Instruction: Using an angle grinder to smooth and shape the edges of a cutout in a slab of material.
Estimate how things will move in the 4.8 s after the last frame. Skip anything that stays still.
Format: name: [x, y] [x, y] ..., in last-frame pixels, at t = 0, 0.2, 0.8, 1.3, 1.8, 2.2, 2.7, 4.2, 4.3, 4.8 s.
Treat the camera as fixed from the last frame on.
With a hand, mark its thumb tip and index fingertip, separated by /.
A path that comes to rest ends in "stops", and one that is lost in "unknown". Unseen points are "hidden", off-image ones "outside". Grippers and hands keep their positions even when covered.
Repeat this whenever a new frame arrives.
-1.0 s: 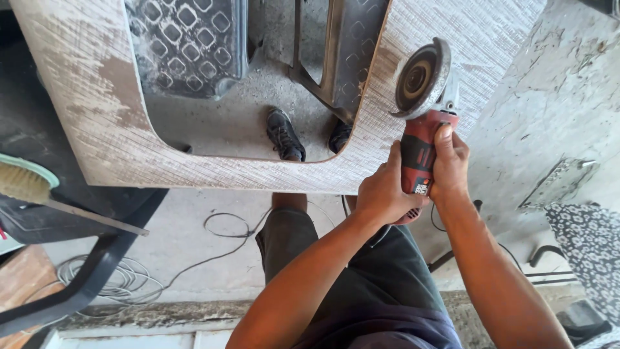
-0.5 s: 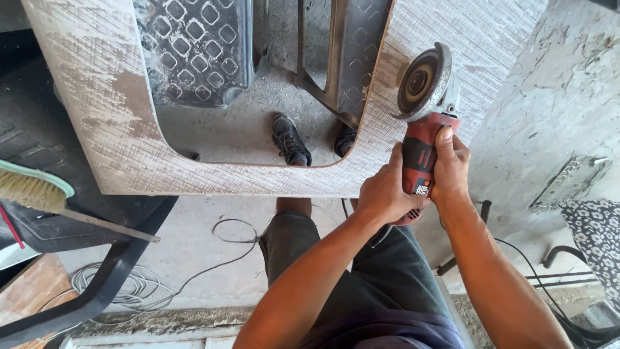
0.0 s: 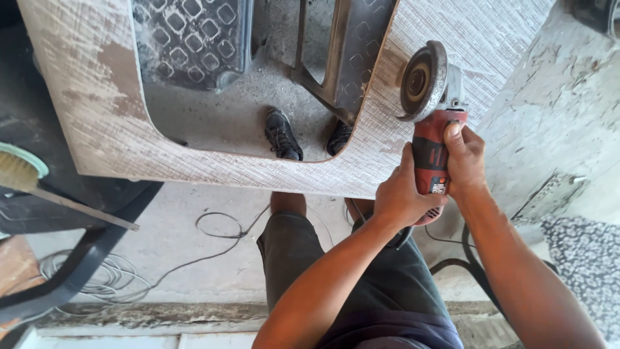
red angle grinder: [435, 131] [440, 128] [461, 124] [470, 121] [466, 124] [461, 129] [443, 132] [419, 137] [416, 137] [413, 135]
left hand: [449, 199]/[410, 143] [462, 197]/[417, 143] [508, 178]/[446, 138] [520, 170]/[458, 132] [514, 175]/[452, 137] [496, 195]/[436, 146] [466, 201]/[421, 149] [415, 208]/[391, 144] [408, 208]/[388, 143] [395, 203]/[385, 138]
right hand: [448, 124]/[443, 137] [454, 120]/[450, 132] [469, 114]/[470, 115] [475, 112]/[473, 107] [471, 113]/[471, 113] [475, 122]/[469, 124] [458, 121]/[450, 130] [437, 136]/[418, 144] [433, 137]/[413, 144] [429, 140]/[406, 145]

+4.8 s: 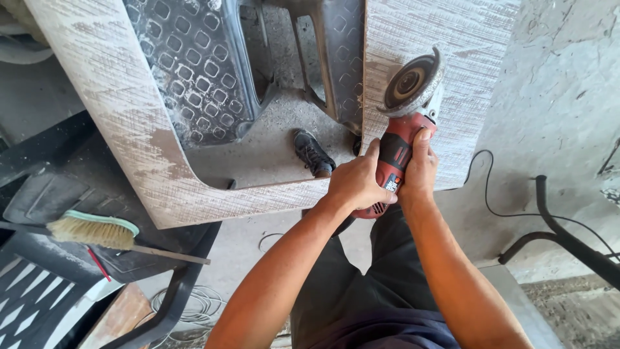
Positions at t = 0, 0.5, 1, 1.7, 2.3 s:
red angle grinder: [404, 133] [409, 133] [418, 133] [445, 127] [470, 110]
left hand: [396, 201]/[378, 143] [409, 200]/[384, 145] [434, 202]/[396, 147] [486, 187]/[428, 143] [530, 148]/[464, 122]
right hand: [424, 131]/[406, 140] [427, 129]/[413, 139] [433, 122]/[424, 134] [454, 116]/[455, 119] [472, 98]/[471, 94]

